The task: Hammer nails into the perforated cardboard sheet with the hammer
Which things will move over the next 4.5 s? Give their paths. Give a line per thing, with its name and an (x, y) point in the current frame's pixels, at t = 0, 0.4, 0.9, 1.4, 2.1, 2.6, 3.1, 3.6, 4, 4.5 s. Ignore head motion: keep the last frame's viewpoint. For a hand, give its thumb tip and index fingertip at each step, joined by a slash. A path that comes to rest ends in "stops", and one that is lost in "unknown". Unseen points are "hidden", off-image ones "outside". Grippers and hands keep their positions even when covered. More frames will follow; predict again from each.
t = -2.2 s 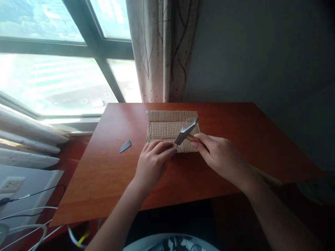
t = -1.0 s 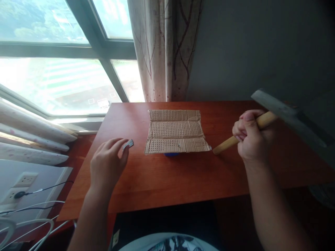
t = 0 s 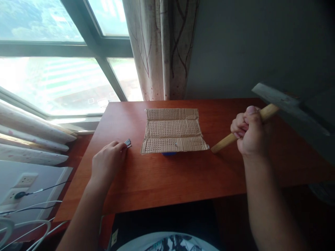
wooden-handled hammer: (269, 112) (265, 110) (264, 109) (263, 107) (268, 109) (267, 110) (266, 110) (266, 111) (258, 108) (199, 135)
small steel nail: hidden hidden (126, 147) (138, 144) (173, 142) stops
left hand: (126, 148)/(126, 150) (126, 147)/(124, 150) (127, 149)/(125, 150) (138, 146)/(135, 141) (171, 143)/(171, 143) (171, 143)/(173, 143) stops
right hand: (243, 108)/(249, 127) (237, 114)/(239, 131) (233, 128)/(237, 126) (241, 115)/(237, 131) (244, 116)/(240, 135) (242, 116)/(239, 136) (241, 118)/(238, 136) (241, 117)/(239, 136) (235, 118)/(235, 136) (203, 148)/(213, 155)

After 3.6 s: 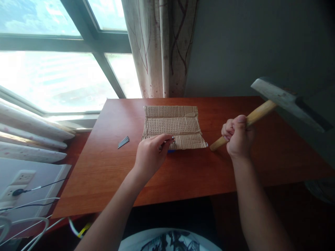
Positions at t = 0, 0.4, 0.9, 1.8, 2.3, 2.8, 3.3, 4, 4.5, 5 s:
wooden-handled hammer: (265, 108) (258, 105) (198, 133) (191, 133) (193, 130) (193, 130) (188, 138) (227, 114) (276, 132) (270, 119)
left hand: (171, 140)/(172, 141) (170, 140)/(172, 142) (170, 141)/(174, 141) (170, 142)/(174, 142) (171, 146)/(172, 143) (172, 145)/(172, 143) (171, 146)/(171, 143) (171, 146)/(171, 144) (146, 143)/(150, 137) (124, 145)/(124, 143)
right hand: (240, 115)/(238, 134) (235, 115)/(234, 134) (202, 145)/(212, 152) (199, 146)/(214, 156) (201, 144)/(218, 154) (198, 145)/(215, 156) (196, 147)/(207, 159) (217, 132)/(229, 145) (244, 121)/(238, 139) (237, 117)/(236, 137)

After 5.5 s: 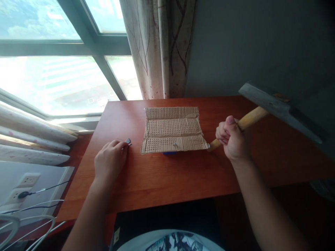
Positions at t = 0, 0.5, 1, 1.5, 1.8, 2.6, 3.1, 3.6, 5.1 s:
wooden-handled hammer: (259, 113) (256, 112) (249, 111) (248, 112) (248, 112) (240, 110) (195, 134) (191, 133) (187, 137)
small steel nail: hidden (131, 149) (168, 141) (171, 141) (172, 141) (171, 141) (173, 142) (173, 141) (173, 145)
left hand: (126, 146)/(127, 147) (131, 151)/(131, 151) (165, 145)/(166, 143) (168, 144)/(170, 143) (168, 144)/(170, 143) (168, 144)/(170, 144) (169, 143)/(172, 143) (170, 143)/(172, 143) (168, 147)/(170, 140)
right hand: (229, 116)/(232, 136) (231, 119)/(230, 135) (225, 118)/(226, 136) (224, 119)/(226, 136) (224, 119)/(225, 136) (219, 118)/(221, 136) (203, 150)/(218, 154) (197, 152)/(216, 157) (193, 149)/(210, 157)

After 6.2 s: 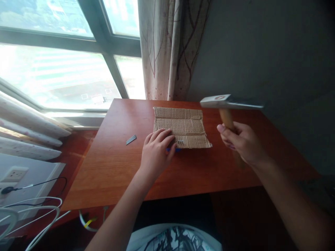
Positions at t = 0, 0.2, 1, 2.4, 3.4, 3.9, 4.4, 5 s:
wooden-handled hammer: (226, 115) (265, 107) (262, 118) (268, 125) (278, 129) (277, 129) (239, 118) (196, 130)
small steel nail: hidden hidden hidden (166, 139) (177, 139) stops
left hand: (174, 144)/(176, 138) (174, 144)/(176, 138) (137, 136)/(137, 132) (164, 142)/(163, 140) (173, 140)/(175, 139) stops
right hand: (218, 126)/(229, 138) (238, 113)/(241, 130) (238, 121)/(236, 137) (241, 124)/(238, 140) (247, 125)/(244, 142) (249, 125)/(243, 142) (226, 125)/(231, 142) (201, 147)/(214, 154)

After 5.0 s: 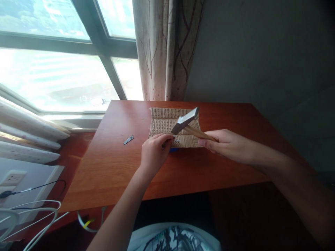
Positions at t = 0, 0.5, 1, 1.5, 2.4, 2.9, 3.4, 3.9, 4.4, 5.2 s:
wooden-handled hammer: (192, 130) (193, 129) (190, 135) (189, 135) (192, 131) (259, 113) (255, 115) (250, 117) (253, 116) (253, 116)
small steel nail: hidden hidden hidden hidden hidden hidden hidden hidden (129, 141) (156, 139)
left hand: (170, 140)/(174, 140) (170, 140)/(174, 141) (170, 143)/(172, 141) (170, 143)/(171, 142) (170, 143)/(171, 142) (169, 143)/(171, 143) (162, 141)/(165, 137) (130, 141)/(130, 141) (130, 141)/(130, 142) (155, 143)/(154, 140)
right hand: (196, 146)/(209, 152) (196, 144)/(208, 151) (194, 146)/(207, 154) (194, 146)/(205, 153) (195, 143)/(205, 151) (232, 114)/(234, 134) (233, 117)/(233, 135) (229, 118)/(229, 134) (232, 117)/(231, 135) (228, 118)/(231, 135)

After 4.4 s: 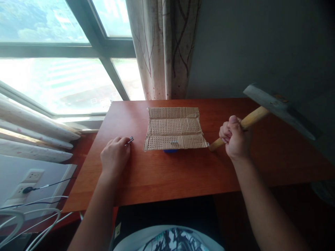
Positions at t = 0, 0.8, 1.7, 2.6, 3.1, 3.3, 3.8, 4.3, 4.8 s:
wooden-handled hammer: (260, 113) (260, 113) (262, 112) (262, 112) (263, 112) (263, 112) (251, 110) (190, 138) (187, 133)
small steel nail: (129, 142) (152, 141) (168, 140) stops
left hand: (129, 142)/(130, 143) (152, 145)/(150, 142) (167, 143)/(167, 141) (167, 143)/(167, 141) (167, 143)/(167, 141) (167, 143)/(167, 141) (167, 142)/(169, 142) stops
right hand: (235, 115)/(235, 134) (231, 116)/(235, 135) (231, 116)/(235, 136) (231, 116)/(235, 136) (232, 116)/(236, 135) (232, 116)/(236, 135) (226, 116)/(230, 135) (196, 150)/(212, 154) (191, 147)/(211, 150)

